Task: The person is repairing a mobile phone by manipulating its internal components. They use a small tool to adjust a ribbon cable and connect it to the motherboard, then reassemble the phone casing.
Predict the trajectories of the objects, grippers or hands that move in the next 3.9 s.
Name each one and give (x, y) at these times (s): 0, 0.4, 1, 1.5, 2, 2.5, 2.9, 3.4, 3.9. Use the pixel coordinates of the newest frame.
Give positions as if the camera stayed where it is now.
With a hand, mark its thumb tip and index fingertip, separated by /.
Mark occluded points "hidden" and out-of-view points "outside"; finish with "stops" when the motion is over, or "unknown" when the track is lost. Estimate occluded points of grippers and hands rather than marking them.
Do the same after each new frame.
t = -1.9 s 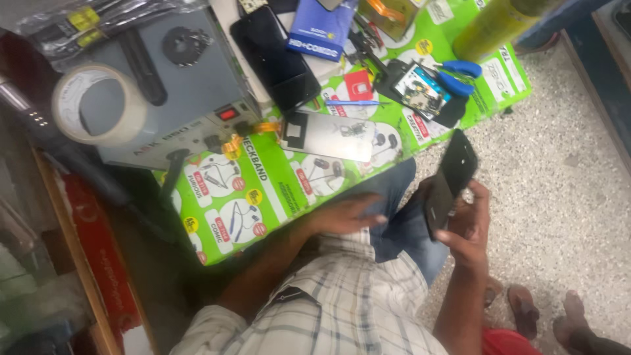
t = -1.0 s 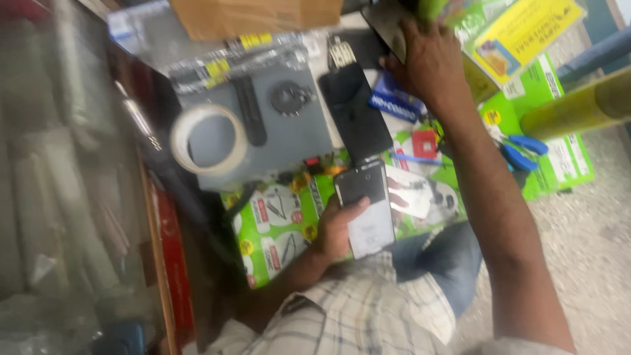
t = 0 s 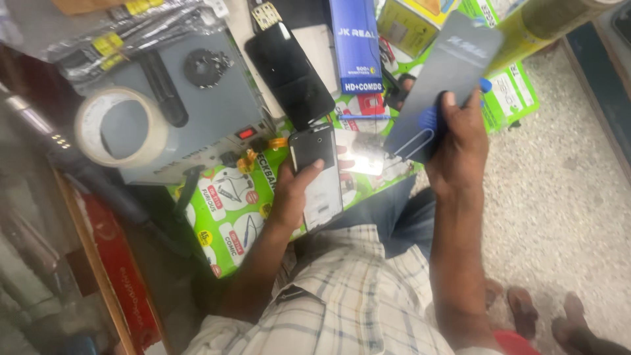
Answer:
black and silver phone frame: (317, 177) (292, 180) (288, 173) (284, 171) (281, 169) (275, 171) (275, 172) (274, 170) (280, 173)
dark grey JK Real sleeve: (443, 87) (424, 11) (346, 44) (340, 61) (411, 221) hidden hidden hidden hidden
blue JK Real screen package: (357, 44) (357, 44) (357, 44) (339, 76) (390, 201) hidden hidden hidden hidden
left hand: (320, 166)/(331, 145) (292, 163)/(300, 143) (284, 154)/(296, 138) (273, 149)/(294, 138) (261, 151)/(287, 134) (256, 151)/(283, 137) (258, 151)/(283, 136) (252, 151)/(279, 135) (257, 154)/(287, 138)
right hand: (448, 98)/(447, 68) (402, 16)/outside (342, 34)/(375, 21) (351, 33)/(370, 22) (408, 230)/(421, 193) (325, 174)/(327, 170) (315, 180)/(316, 167) (288, 193)/(289, 174) (279, 199)/(277, 185)

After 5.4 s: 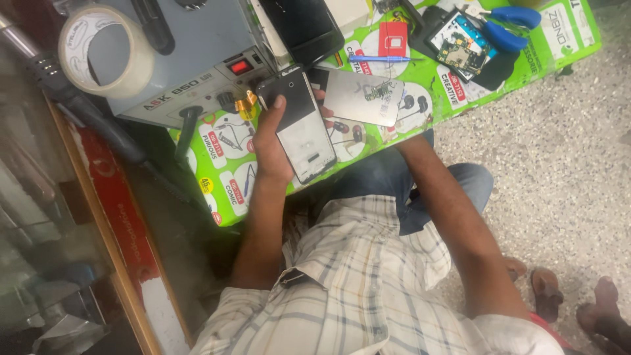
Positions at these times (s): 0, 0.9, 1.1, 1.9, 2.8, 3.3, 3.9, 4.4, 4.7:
black and silver phone frame: (298, 125) (308, 113) (327, 92) (318, 39) (327, 52) stops
left hand: (279, 99)/(306, 86) (291, 87)/(329, 84) (321, 73)/(349, 54) (318, 35)/(340, 23) (330, 46)/(350, 24) (330, 44)/(349, 23) (332, 46)/(351, 27) (330, 43)/(348, 26) (334, 41)/(351, 24)
right hand: (358, 119)/(361, 99) (393, 197)/(374, 174) (456, 100)/(444, 50) outside outside outside outside outside outside

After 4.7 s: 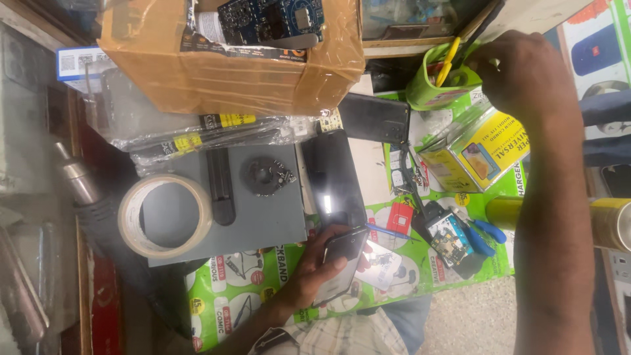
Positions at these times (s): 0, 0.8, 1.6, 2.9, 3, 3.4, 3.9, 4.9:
black and silver phone frame: (339, 266) (328, 289) (296, 330) (288, 331) (289, 335) (292, 323) (290, 324) (273, 327)
black phone screen: (334, 180) (334, 180) (317, 188) hidden hidden hidden hidden hidden
silver display panel with orange ribbon cable: (377, 265) (377, 265) (377, 265) (377, 265) (377, 265) (377, 265) (342, 277) (364, 255)
left hand: (344, 264)/(358, 238) (327, 282)/(343, 245) (274, 324)/(307, 285) (270, 329)/(296, 296) (272, 330)/(299, 295) (272, 313)/(303, 286) (278, 314)/(301, 285) (249, 318)/(279, 286)
right hand: (484, 66)/(469, 60) (510, 114)/(529, 108) (308, 234)/(353, 193) (391, 259)/(414, 244) (389, 240)/(405, 225) (391, 248)/(399, 233) (376, 324)/(394, 309) (371, 289)/(404, 274)

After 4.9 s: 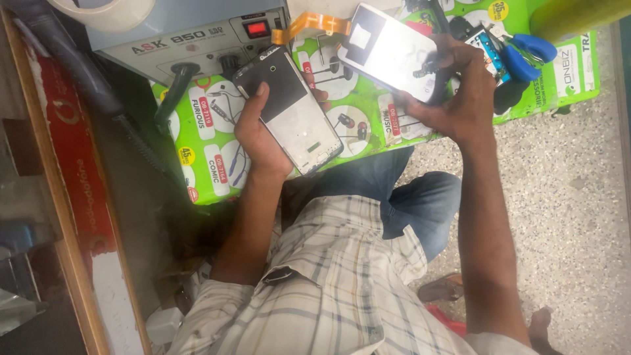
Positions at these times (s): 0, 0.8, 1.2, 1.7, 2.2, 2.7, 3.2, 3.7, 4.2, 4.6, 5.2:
black and silver phone frame: (289, 110) (294, 109) (294, 111) (330, 89) (354, 68) (354, 82) (349, 121) (350, 124) (353, 122) (347, 128) (370, 108)
silver display panel with orange ribbon cable: (392, 52) (397, 2) outside outside stops
light blue utility knife: hidden (397, 85) (397, 85) (397, 85) (409, 79) (438, 20) outside stops
phone motherboard: (487, 70) (487, 70) (487, 70) (487, 70) (487, 70) (487, 70) (487, 70) (487, 70) (487, 70) (485, 80) (478, 109)
left hand: (262, 87)/(295, 67) (270, 88)/(302, 67) (274, 87)/(305, 70) (328, 63)/(352, 57) (357, 28)/(386, 53) (361, 60)/(395, 87) (382, 100)/(376, 137) (388, 102)/(382, 135) (389, 104)/(384, 131) (387, 102)/(385, 127) (386, 92)/(389, 70)
right hand: (399, 95)/(440, 62) (378, 23)/outside outside (455, 76)/(460, 68) (412, 108)/(421, 90) (431, 65)/(444, 54) (431, 62)/(441, 46) (430, 80)/(434, 62) (451, 71)/(461, 49) (474, 108)/(517, 79) (497, 109)/(520, 97)

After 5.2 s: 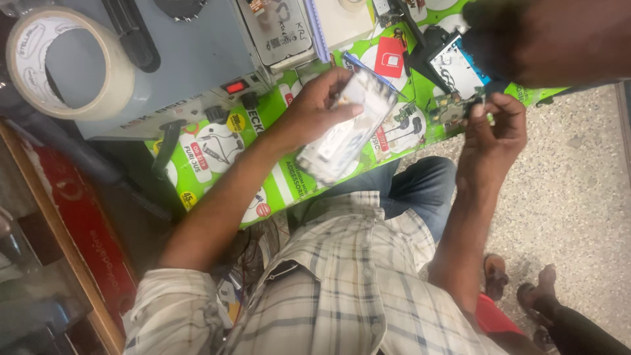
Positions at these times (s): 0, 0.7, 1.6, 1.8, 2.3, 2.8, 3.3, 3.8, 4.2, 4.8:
black and silver phone frame: (347, 128) (362, 135) (366, 135) (366, 136) (367, 145) (359, 154) stops
phone motherboard: (456, 108) (383, 109) (379, 104) (379, 103) (381, 114) (370, 120) stops
left hand: (360, 112)/(360, 85) (372, 130)/(364, 99) (372, 132)/(374, 79) (377, 125)/(383, 81) (373, 114)/(383, 91) (371, 111)/(376, 105) (371, 111)/(374, 105) (363, 108)/(378, 102) (368, 114)/(380, 101) (374, 122)/(384, 102)
right hand: (475, 108)/(497, 93) (405, 119)/(414, 101) (401, 114)/(410, 104) (398, 115)/(410, 105) (397, 119)/(398, 106) (388, 122)/(389, 111) (384, 133)/(388, 109) (387, 132)/(393, 107) (390, 131)/(396, 106) (390, 113)/(390, 110)

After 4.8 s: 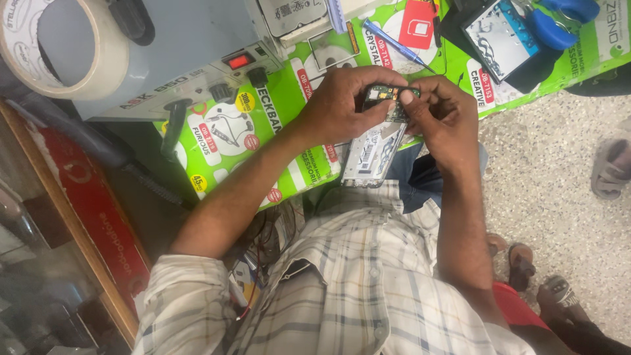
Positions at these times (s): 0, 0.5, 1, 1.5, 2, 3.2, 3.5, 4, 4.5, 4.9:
black and silver phone frame: (378, 137) (402, 88) (404, 75) (408, 74) (405, 73) (328, 107) (342, 114) (324, 148) (373, 153) (384, 142)
phone motherboard: (390, 103) hidden hidden hidden hidden hidden hidden (336, 64) hidden hidden
left hand: (390, 105)/(402, 82) (392, 148)/(387, 144) (370, 165)/(366, 166) (372, 167)/(369, 165) (375, 160)/(377, 163) (310, 45)/(379, 31) (308, 51)/(395, 43) (311, 19)/(380, 29) (373, 92)/(367, 35) (377, 85)/(395, 56)
right hand: (408, 95)/(409, 91) (427, 149)/(442, 136) (428, 153)/(445, 154) (428, 159)/(444, 155) (427, 156)/(444, 152) (365, 108)/(372, 90) (412, 108)/(424, 98) (337, 140)/(376, 87) (383, 145)/(417, 100) (398, 131)/(431, 90)

